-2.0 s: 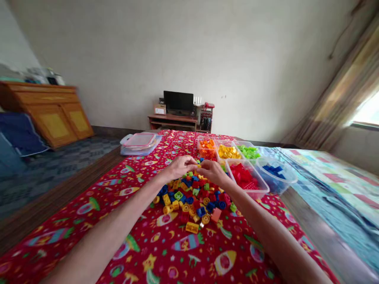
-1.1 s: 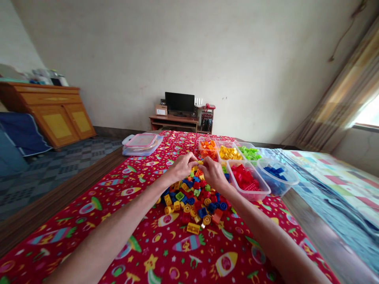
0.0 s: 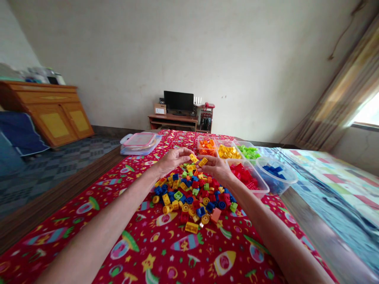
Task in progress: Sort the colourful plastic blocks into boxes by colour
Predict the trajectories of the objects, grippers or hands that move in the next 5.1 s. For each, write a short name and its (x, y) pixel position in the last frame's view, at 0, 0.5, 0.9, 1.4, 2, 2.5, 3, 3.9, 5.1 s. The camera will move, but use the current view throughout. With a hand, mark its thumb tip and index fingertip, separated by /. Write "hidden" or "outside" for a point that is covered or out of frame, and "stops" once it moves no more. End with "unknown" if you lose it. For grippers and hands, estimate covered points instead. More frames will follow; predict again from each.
left hand: (194, 159)/(193, 156) (194, 158)/(193, 156) (194, 161)/(194, 157) (196, 166)/(193, 163) (195, 164)/(192, 169) (197, 171)/(201, 172) (196, 177)/(196, 176) (197, 175)/(199, 176) (187, 175)/(193, 176)
right hand: (200, 168)/(200, 159) (198, 169)/(197, 161) (197, 170)/(196, 162) (196, 171)/(195, 164) (203, 159)/(204, 164) (209, 154)/(210, 158) (205, 159)/(208, 167) (200, 175)/(199, 174) (198, 168)/(194, 166)

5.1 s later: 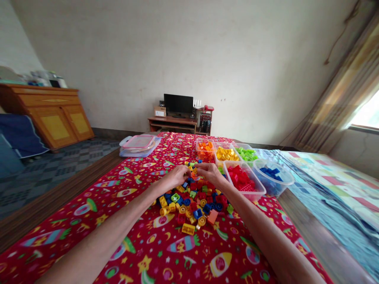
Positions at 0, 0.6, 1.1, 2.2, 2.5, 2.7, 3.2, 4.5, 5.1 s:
yellow square block: (194, 172) (208, 167) (208, 173) hidden hidden hidden hidden hidden hidden
pile of mixed colourful blocks: (190, 197) (190, 197) (190, 197) (190, 197) (190, 197) (190, 197) (190, 197) (192, 196) (188, 186)
left hand: (185, 177)/(191, 178) (184, 172)/(188, 172) (181, 171)/(188, 167) (190, 161)/(190, 160) (194, 163)/(195, 161) (196, 164)/(196, 162) (189, 161)/(190, 161) (202, 173)/(206, 170) (224, 218)/(226, 212)
right hand: (195, 170)/(192, 168) (205, 155)/(205, 161) (201, 157)/(203, 164) (195, 164)/(195, 167) (192, 165)/(192, 167) (189, 169)/(191, 167) (196, 170)/(193, 171) (219, 147)/(214, 147) (224, 145)/(218, 143)

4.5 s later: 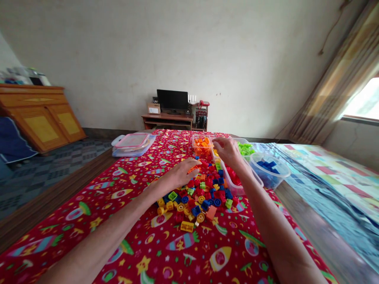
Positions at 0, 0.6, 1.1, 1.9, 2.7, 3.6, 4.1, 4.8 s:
pile of mixed colourful blocks: (189, 193) (186, 183) (190, 192) (186, 184) (190, 186) (177, 192) stops
left hand: (199, 170)/(203, 167) (222, 213)/(224, 207) (193, 176)/(192, 174) (224, 209)/(229, 204) (193, 195)/(200, 186) (170, 177)/(176, 170) (164, 178)/(173, 171) (171, 159)/(174, 157)
right hand: (215, 143)/(210, 143) (220, 140)/(214, 138) (215, 143)/(211, 142) (223, 138)/(217, 136) (210, 145)/(205, 145) (199, 177)/(190, 174) (199, 176)/(189, 173) (195, 160)/(193, 161)

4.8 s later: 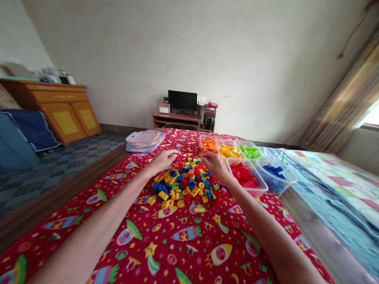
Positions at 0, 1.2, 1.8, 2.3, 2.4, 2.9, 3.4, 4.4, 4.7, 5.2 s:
small red block: hidden (178, 162) (191, 161) (192, 163) (192, 163) (238, 144) hidden hidden hidden hidden
left hand: (179, 157)/(182, 155) (184, 166)/(185, 164) (188, 154)/(191, 155) (197, 152)/(202, 155) (197, 152)/(203, 155) (188, 148)/(192, 149) (185, 149)/(188, 151) (175, 159)/(177, 163) (179, 160)/(180, 163) (183, 154)/(187, 156)
right hand: (202, 159)/(200, 160) (198, 168)/(196, 167) (199, 159)/(198, 160) (186, 166)/(189, 162) (188, 164)/(190, 163) (234, 147)/(231, 144) (244, 153)/(240, 153) (175, 192)/(171, 189) (192, 176)/(191, 174) (192, 173)/(190, 175)

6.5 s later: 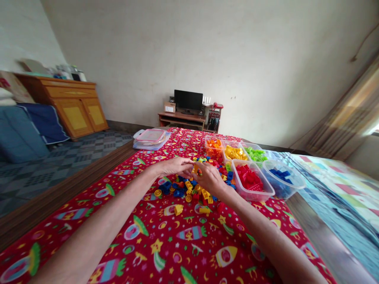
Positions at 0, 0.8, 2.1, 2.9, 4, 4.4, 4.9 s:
small orange block: hidden hidden (204, 167) (205, 165) (210, 147) (212, 141) hidden
left hand: (198, 169)/(198, 169) (198, 182)/(201, 180) (181, 181)/(180, 180) (193, 170)/(189, 171) (184, 149)/(186, 150) (177, 159)/(180, 159) (178, 161)/(182, 164)
right hand: (193, 173)/(193, 165) (213, 167)/(206, 160) (207, 163)/(204, 166) (200, 168)/(196, 167) (198, 170)/(197, 171) (213, 142)/(212, 144) (212, 137)/(213, 140)

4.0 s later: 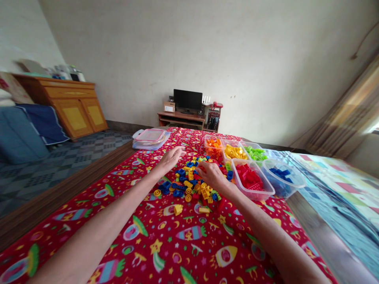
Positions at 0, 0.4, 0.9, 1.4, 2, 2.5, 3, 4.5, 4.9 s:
left hand: (183, 149)/(186, 149) (176, 159)/(180, 159) (177, 161)/(181, 163) (178, 162)/(182, 165) (178, 162)/(182, 165) stops
right hand: (198, 169)/(197, 170) (212, 141)/(212, 143) (212, 136)/(212, 139) (210, 159)/(209, 162) (207, 157)/(206, 159) (216, 164)/(214, 166) unknown

